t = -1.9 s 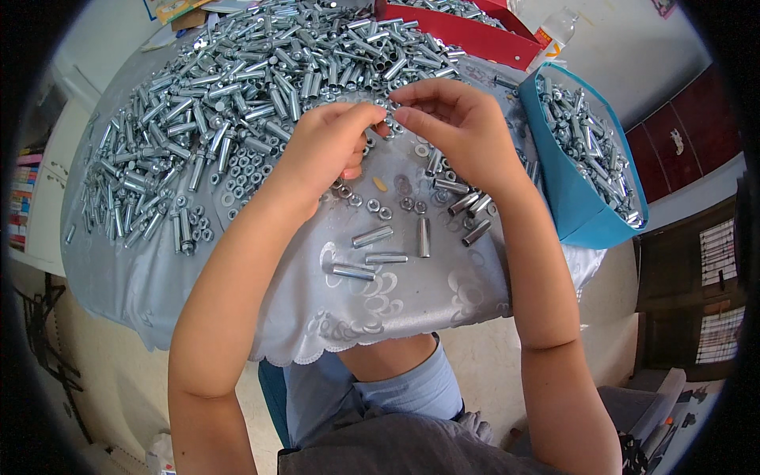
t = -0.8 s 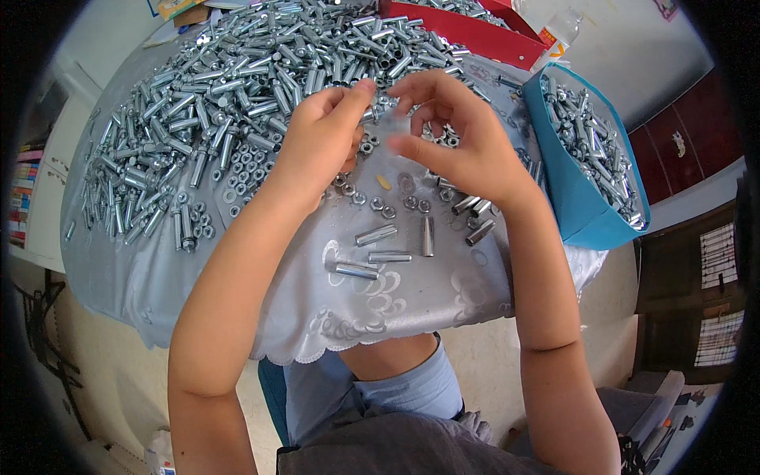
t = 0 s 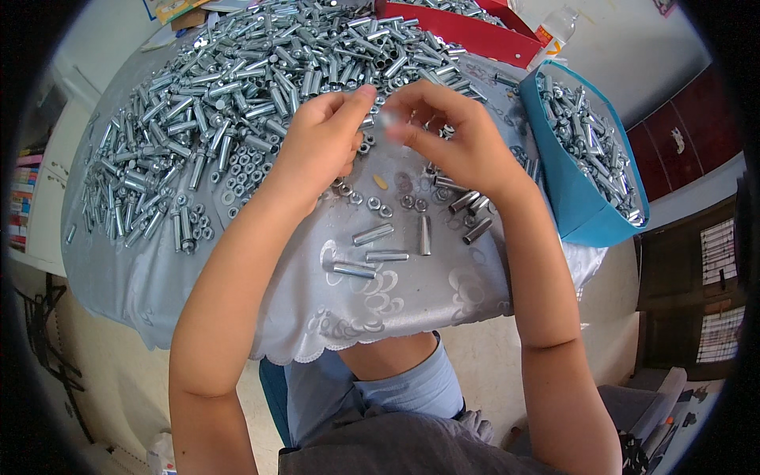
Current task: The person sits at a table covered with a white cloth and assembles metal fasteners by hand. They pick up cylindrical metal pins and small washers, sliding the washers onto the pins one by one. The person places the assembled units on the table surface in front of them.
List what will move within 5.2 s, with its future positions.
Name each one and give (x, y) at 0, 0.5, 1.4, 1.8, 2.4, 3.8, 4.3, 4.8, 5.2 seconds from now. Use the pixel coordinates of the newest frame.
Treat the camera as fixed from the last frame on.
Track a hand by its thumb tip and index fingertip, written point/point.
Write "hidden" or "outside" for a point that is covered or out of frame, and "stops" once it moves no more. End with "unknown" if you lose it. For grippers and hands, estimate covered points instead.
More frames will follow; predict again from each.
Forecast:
metal anchor sleeve: hidden hidden hidden hidden hidden (416, 149) (392, 118) (386, 113) (373, 97)
left hand: (374, 87)/(370, 119) (373, 87)/(371, 118) (373, 85)/(375, 118) (373, 88)/(375, 123) (380, 88)/(380, 121) (385, 104)/(382, 108) (397, 123)/(389, 120) (398, 117)/(387, 119) (383, 97)/(373, 103)
right hand: (395, 139)/(395, 111) (392, 136)/(392, 111) (391, 137)/(396, 116) (390, 145)/(394, 120) (389, 134)/(392, 150) (439, 153)/(429, 137) (421, 105)/(406, 79) (460, 79)/(458, 56) (418, 102)/(403, 83)

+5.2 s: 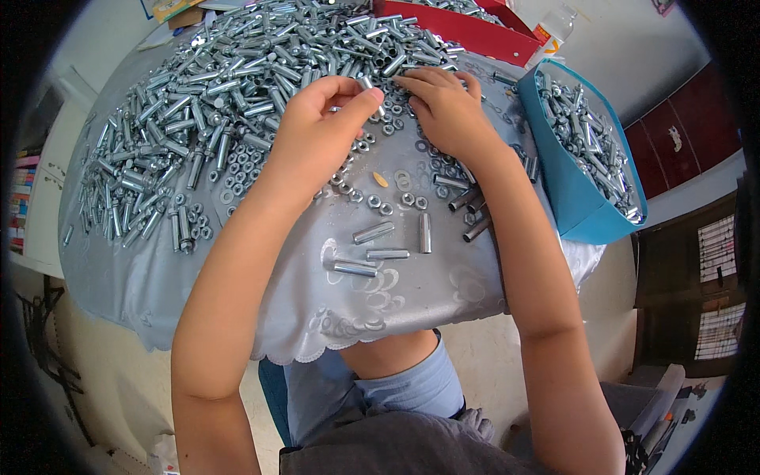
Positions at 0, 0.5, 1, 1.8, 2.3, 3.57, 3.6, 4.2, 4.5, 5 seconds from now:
metal anchor sleeve: (372, 95) (374, 98) (375, 100) (361, 67) (379, 89) (343, 79) (344, 79) (352, 83) stops
threaded metal bolt: hidden hidden (418, 105) (386, 90) (390, 112) (369, 70) (369, 69) (375, 74) stops
left hand: (382, 95)/(372, 101) (384, 98)/(375, 103) (384, 99)/(376, 108) (368, 76)/(365, 75) (385, 98)/(376, 92) (323, 62)/(321, 113) (325, 61)/(323, 112) (334, 68)/(329, 117) (332, 65)/(331, 115) (333, 69)/(348, 114)
right hand: (416, 99)/(401, 81) (423, 103)/(416, 95) (421, 112)/(416, 101) (392, 104)/(391, 95) (403, 114)/(398, 79) (424, 135)/(426, 122) (425, 136)/(427, 122) (425, 129)/(427, 118) (428, 139)/(427, 123) (430, 129)/(430, 120)

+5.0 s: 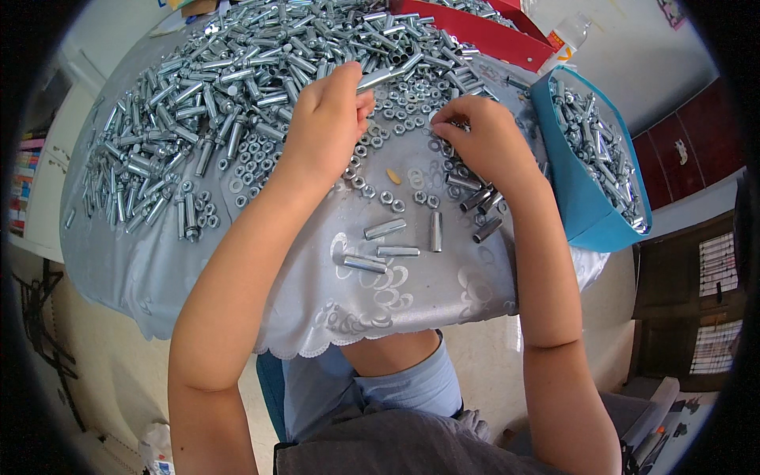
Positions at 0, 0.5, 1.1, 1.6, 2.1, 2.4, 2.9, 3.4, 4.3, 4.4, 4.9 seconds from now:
metal anchor sleeve: (374, 78) (375, 76) (374, 72) (376, 75) (376, 73) (376, 73) (378, 74) (379, 76) (393, 98) (395, 99) (390, 112)
threaded metal bolt: (398, 71) (397, 68) (395, 65) (398, 68) (396, 66) (397, 66) (399, 66) (400, 69) (413, 95) (416, 96) (419, 113)
small flat washer: hidden hidden hidden hidden hidden hidden hidden (438, 150) (420, 95) (421, 97) (430, 113)
left hand: (354, 62)/(365, 108) (356, 59)/(359, 110) (355, 55)/(352, 105) (356, 59)/(367, 108) (356, 57)/(367, 104) (357, 59)/(369, 107) (358, 60)/(364, 108) (363, 62)/(375, 104) (379, 78)/(365, 130) (382, 79)/(365, 130) (383, 85)/(354, 134)
right hand: (445, 129)/(445, 120) (446, 146)/(444, 140) (447, 147)/(443, 137) (443, 149)/(445, 137) (442, 148)/(450, 139) (449, 149)/(454, 139) (438, 155)/(437, 146) (451, 155)/(451, 145) (434, 96)/(425, 85) (435, 98)/(424, 85) (443, 103)/(416, 98)

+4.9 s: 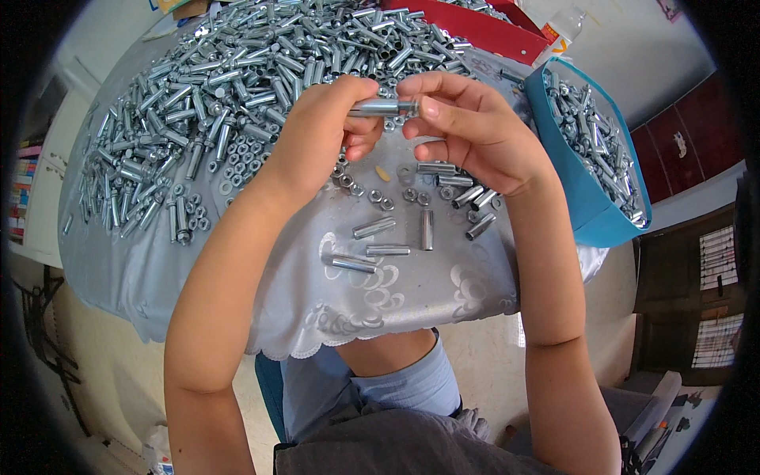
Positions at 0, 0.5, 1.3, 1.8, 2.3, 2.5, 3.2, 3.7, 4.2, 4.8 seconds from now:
metal anchor sleeve: (375, 108) (376, 104) (366, 91) (367, 98) (376, 101) (370, 96) (379, 103) (382, 107) (384, 107) (400, 104)
threaded metal bolt: (406, 108) (399, 100) (389, 88) (390, 96) hidden hidden hidden hidden hidden hidden
small flat washer: (417, 108) (392, 104) (381, 89) (384, 96) (393, 102) (388, 96) (397, 103) (398, 108) (399, 108) hidden
steel hex nut: (410, 195) (410, 195) (399, 168) (401, 95) (407, 104) (401, 96) (406, 103) (404, 108) (406, 108) hidden
left hand: (368, 81)/(340, 132) (370, 82)/(340, 127) (361, 75)/(332, 119) (361, 76)/(335, 122) (367, 78)/(339, 121) (363, 77)/(336, 122) (372, 81)/(348, 127) (372, 84)/(352, 127) (374, 84)/(350, 128) (390, 80)/(372, 136)
right hand: (430, 98)/(403, 93) (397, 108)/(398, 100) (410, 178)/(416, 162) (402, 109)/(407, 97) (398, 115)/(404, 110) (410, 97)/(411, 96) (403, 117)/(412, 97) (403, 124)/(409, 97) (403, 122)/(411, 103) (415, 91)/(416, 134)

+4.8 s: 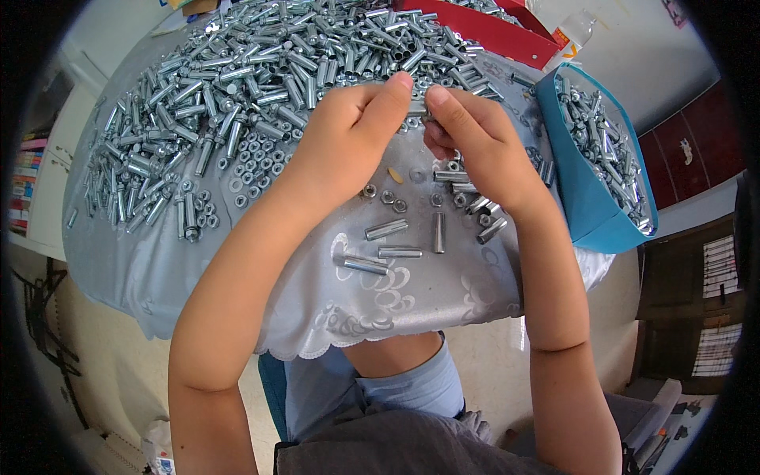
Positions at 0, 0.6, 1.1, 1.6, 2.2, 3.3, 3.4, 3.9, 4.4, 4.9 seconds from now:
metal anchor sleeve: (414, 107) (452, 135) (377, 45) hidden hidden hidden hidden hidden hidden hidden
threaded metal bolt: hidden hidden hidden hidden hidden (327, 95) (331, 95) (336, 80) (328, 73) (323, 74)
metal anchor sleeve: (386, 229) (386, 229) (386, 229) (386, 229) (386, 229) (386, 229) (386, 229) (386, 229) (387, 240) (397, 183)
metal anchor sleeve: (400, 252) (400, 252) (400, 252) (400, 252) (400, 252) (400, 252) (400, 252) (400, 252) (392, 248) (404, 236)
metal anchor sleeve: (366, 265) (366, 265) (366, 265) (366, 265) (366, 265) (366, 265) (366, 265) (366, 265) (354, 249) (372, 155)
left hand: (405, 82)/(385, 137) (438, 146)/(429, 142) (348, 40)/(351, 49) (336, 59)/(336, 63) (360, 102)/(342, 68) (320, 101)/(327, 85) (325, 101)/(330, 86) (335, 85)/(334, 66) (327, 79)/(324, 57) (322, 80)/(319, 56)
right hand: (430, 94)/(429, 137) (493, 52)/(462, 74) (486, 54)/(462, 75) (488, 55)/(466, 76) (495, 56)/(477, 70) (482, 76)/(485, 78) (488, 72)/(489, 74) (396, 267)/(387, 228) (383, 256)/(364, 234) (414, 129)/(407, 106)

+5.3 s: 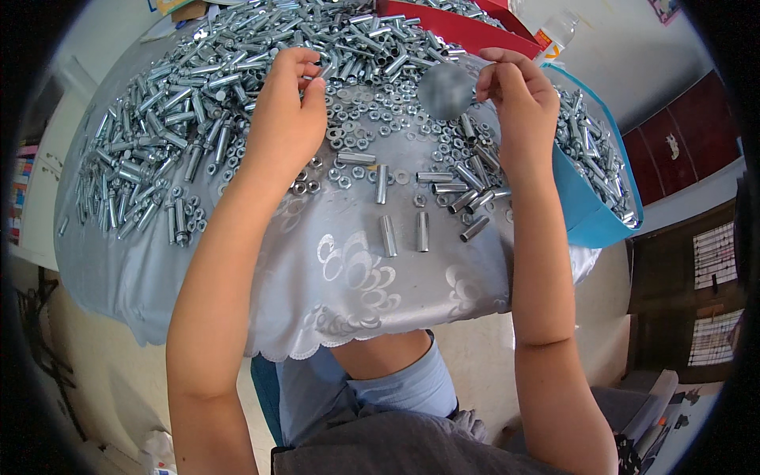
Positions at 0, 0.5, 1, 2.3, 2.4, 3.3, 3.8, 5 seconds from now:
threaded metal bolt: (322, 71) (328, 75) (323, 76) (332, 82) (335, 86) (360, 85) (379, 89) (382, 94)
metal anchor sleeve: hidden hidden hidden hidden (400, 84) (382, 108) (394, 110) (398, 95)
left hand: (318, 81)/(315, 57) (324, 83)/(315, 63) (325, 80)/(314, 61) (341, 82)/(331, 68) (345, 86)/(335, 72) (356, 87)/(354, 72) (381, 101)/(374, 75) (380, 89)/(380, 109)
right hand: (501, 65)/(481, 56) (440, 78)/(449, 65) (414, 78)/(397, 68) (417, 92)/(408, 82) (411, 91)/(402, 80) (396, 116)/(396, 105) (406, 101)/(396, 87) (417, 81)/(380, 82)

